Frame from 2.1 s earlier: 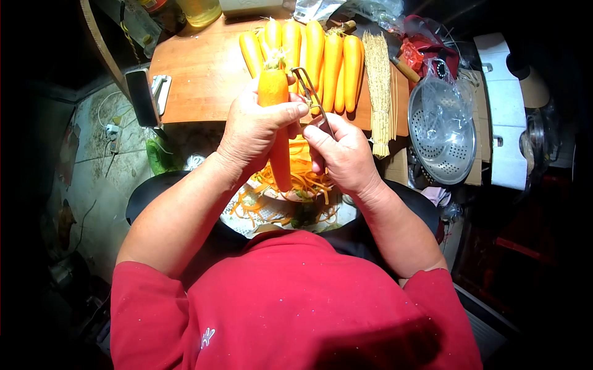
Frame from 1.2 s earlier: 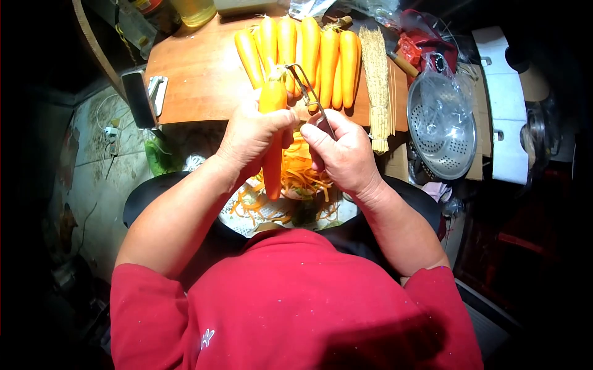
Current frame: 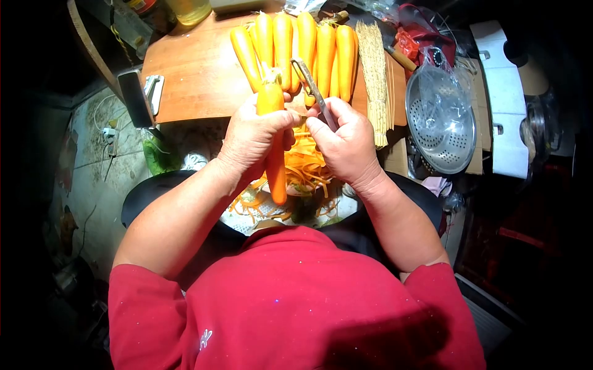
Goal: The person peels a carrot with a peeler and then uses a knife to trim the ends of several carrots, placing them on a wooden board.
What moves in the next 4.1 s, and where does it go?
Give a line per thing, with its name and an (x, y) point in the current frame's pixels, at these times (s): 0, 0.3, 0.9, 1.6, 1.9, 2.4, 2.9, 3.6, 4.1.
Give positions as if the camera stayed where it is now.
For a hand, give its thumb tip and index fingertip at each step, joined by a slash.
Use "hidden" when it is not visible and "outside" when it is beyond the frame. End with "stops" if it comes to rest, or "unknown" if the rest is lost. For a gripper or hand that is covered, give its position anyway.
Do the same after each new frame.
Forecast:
metal vegetable peeler: (313, 92) (319, 94) (315, 117) (405, 88) (398, 88) (392, 77) (385, 55) (337, 4) (331, 6)
short peeled carrot: (273, 139) (280, 148) (273, 141) (284, 140) (287, 136) (287, 132) (285, 134) (278, 119) (283, 118)
left hand: (295, 115)/(288, 97) (308, 129)/(301, 111) (299, 123)/(291, 104) (315, 126)/(309, 105) (316, 125)/(310, 107) (318, 119)/(309, 102) (319, 121)/(311, 100) (305, 111)/(300, 95) (310, 109)/(304, 93)
right hand: (312, 120)/(317, 118) (312, 124)/(315, 127) (321, 144)/(324, 142) (404, 102)/(404, 106) (396, 98)/(398, 98) (389, 86)/(389, 88) (388, 67)/(385, 65) (348, 1)/(343, 1) (339, 15)/(335, 14)

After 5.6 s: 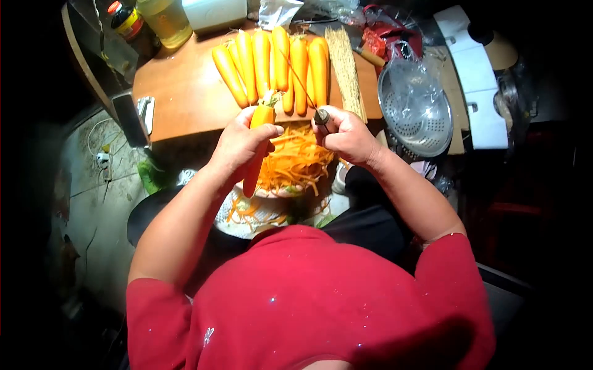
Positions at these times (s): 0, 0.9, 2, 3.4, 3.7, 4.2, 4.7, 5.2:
curved knife with wooden handle: (307, 94) (258, 132) (267, 141) (264, 115) (271, 107) (277, 115) (259, 134) (284, 123)
short peeled carrot: (257, 148) (243, 161) (235, 167) (256, 178) (240, 166) (198, 99) (208, 86) (208, 81)
left hand: (279, 129)/(274, 116) (271, 142)/(274, 138) (262, 147)/(255, 134) (254, 137)/(270, 139) (235, 122)/(246, 127) (195, 66)/(197, 71) (201, 55)/(203, 57) (245, 109)/(247, 116)
right hand: (324, 142)/(317, 131) (285, 152)/(289, 145) (291, 160)/(295, 157) (262, 157)/(261, 147) (275, 150)/(274, 150) (281, 154)/(286, 153) (280, 164)/(277, 158) (284, 162)/(285, 158)

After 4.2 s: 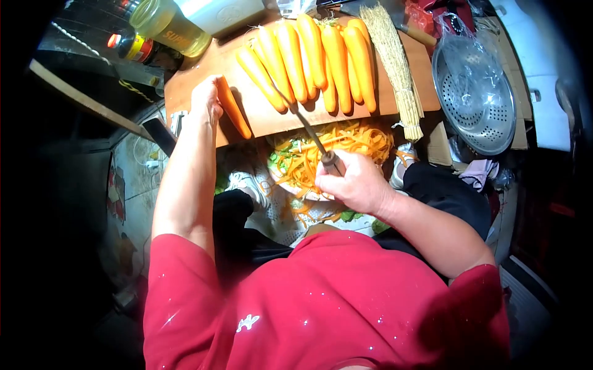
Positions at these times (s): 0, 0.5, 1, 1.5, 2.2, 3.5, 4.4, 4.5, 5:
curved knife with wooden handle: (309, 130) (293, 153) (314, 148) (313, 147) (302, 147) (287, 157) (310, 171) (296, 168) (312, 148)
short peeled carrot: (233, 106) (241, 90) (238, 86) stops
thick peeled carrot: (261, 79) (261, 79) (261, 79) (261, 79) (259, 78) (278, 189) (274, 209) (285, 215) (285, 201)
left hand: (219, 75)/(223, 79) (224, 60)/(228, 62) (276, 122)/(281, 127) (266, 125)/(266, 123) (265, 68)/(240, 66) (296, 168)/(304, 156) (292, 192)/(304, 196) (306, 196)/(311, 203) (282, 198)/(306, 184)
right hand: (317, 178)/(324, 176) (315, 193)/(313, 181) (317, 196)/(318, 189) (324, 207)/(323, 202) (327, 198)/(328, 190) (325, 185)/(323, 169) (335, 189)/(336, 187) (328, 191)/(330, 187) (334, 187)/(332, 183)

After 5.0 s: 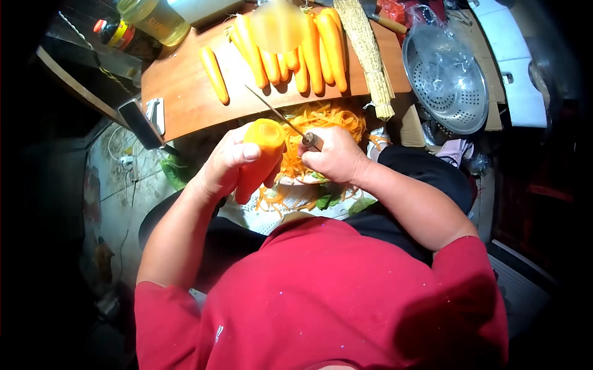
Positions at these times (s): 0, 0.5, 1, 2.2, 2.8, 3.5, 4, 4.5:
curved knife with wooden handle: (284, 119) (275, 137) (268, 144) (263, 146) (284, 138) (280, 124) (267, 145) (270, 141)
thick peeled carrot: (258, 159) (258, 155) (263, 157) (260, 157) (242, 161) (228, 137) (217, 88) (219, 66)
left hand: (255, 151)/(279, 146) (271, 143)/(283, 137) (283, 157)/(289, 141) (282, 159)/(283, 150) (247, 155)/(259, 144) (227, 120)/(231, 106) (228, 62)/(208, 59) (232, 38)/(213, 29)
right hand: (307, 157)/(305, 154) (308, 159)/(305, 152) (308, 167)/(306, 158) (301, 168)/(301, 160) (312, 159)/(314, 157) (300, 163)/(300, 158) (300, 178)/(297, 169) (305, 170)/(304, 163)

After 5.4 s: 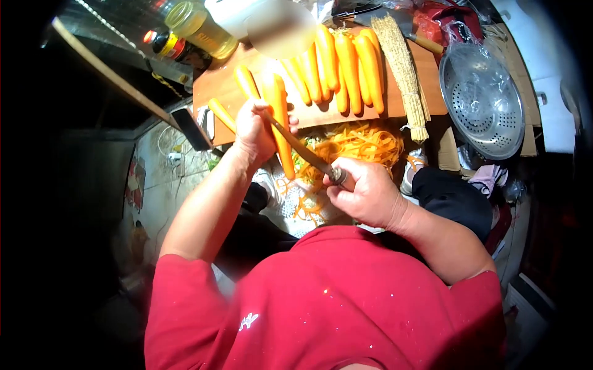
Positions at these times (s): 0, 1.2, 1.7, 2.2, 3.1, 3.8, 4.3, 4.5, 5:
curved knife with wooden handle: (307, 154) (294, 167) (295, 171) (306, 137) (307, 145) (320, 137) (302, 175) (297, 176) (294, 179)
short peeled carrot: (248, 87) (241, 103) (271, 88) (228, 135) stops
thick peeled carrot: (223, 116) (233, 125) (240, 115) (252, 99) (252, 99) hidden hidden hidden hidden
long tapered peeled carrot: (280, 125) (231, 115) (271, 110) (272, 137) (276, 170) (263, 146) (279, 115) stops
cut carrot top: hidden hidden hidden hidden (305, 133) (320, 118) stops
left hand: (264, 100)/(286, 98) (248, 109)/(232, 103) (280, 87)/(269, 80) (287, 113)/(282, 106) (303, 154)/(304, 151) (268, 128)/(264, 124) (279, 95)/(258, 95) (284, 96)/(262, 96) (321, 123)/(319, 116)
right hand: (331, 190)/(332, 182) (326, 191)/(324, 176) (330, 193)/(328, 177) (335, 169)/(336, 159) (330, 168)/(333, 165) (337, 170)/(336, 166) (332, 196)/(333, 187) (329, 201)/(327, 187) (325, 198)/(324, 187)

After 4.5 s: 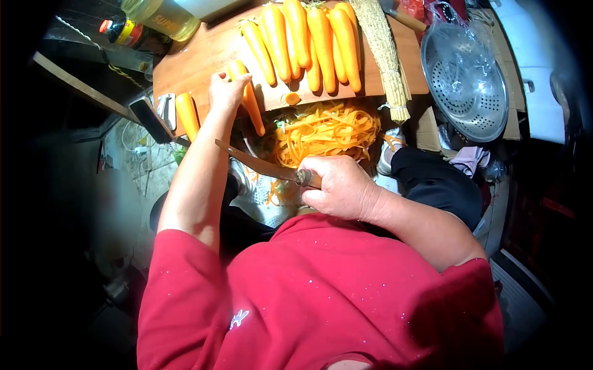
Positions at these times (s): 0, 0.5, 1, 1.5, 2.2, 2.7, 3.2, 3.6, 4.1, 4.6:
curved knife with wooden handle: (267, 167) (264, 171) (258, 182) (252, 196) (255, 192) (255, 198) (253, 185) (257, 181) (277, 182) (295, 130)
short peeled carrot: (189, 117) (189, 117) (189, 117) (187, 128) (208, 77) stops
cut carrot top: (291, 98) (290, 98) (242, 89) (201, 84) stops
left hand: (249, 77)/(225, 78) (292, 104)/(289, 96) (202, 82)/(199, 81) (191, 115)/(175, 118) (213, 68)/(194, 64) (190, 123)/(186, 119) (211, 172)/(208, 169) (203, 188)/(206, 184) (199, 176)/(199, 169) unknown
right hand: (306, 194)/(302, 177) (301, 191)/(299, 179) (295, 196)/(290, 176) (294, 202)/(287, 183) (294, 195)/(294, 181) (293, 200)/(287, 185) (284, 190)/(277, 177) (284, 198)/(279, 185) (295, 209)/(294, 201) (279, 169)/(278, 160)

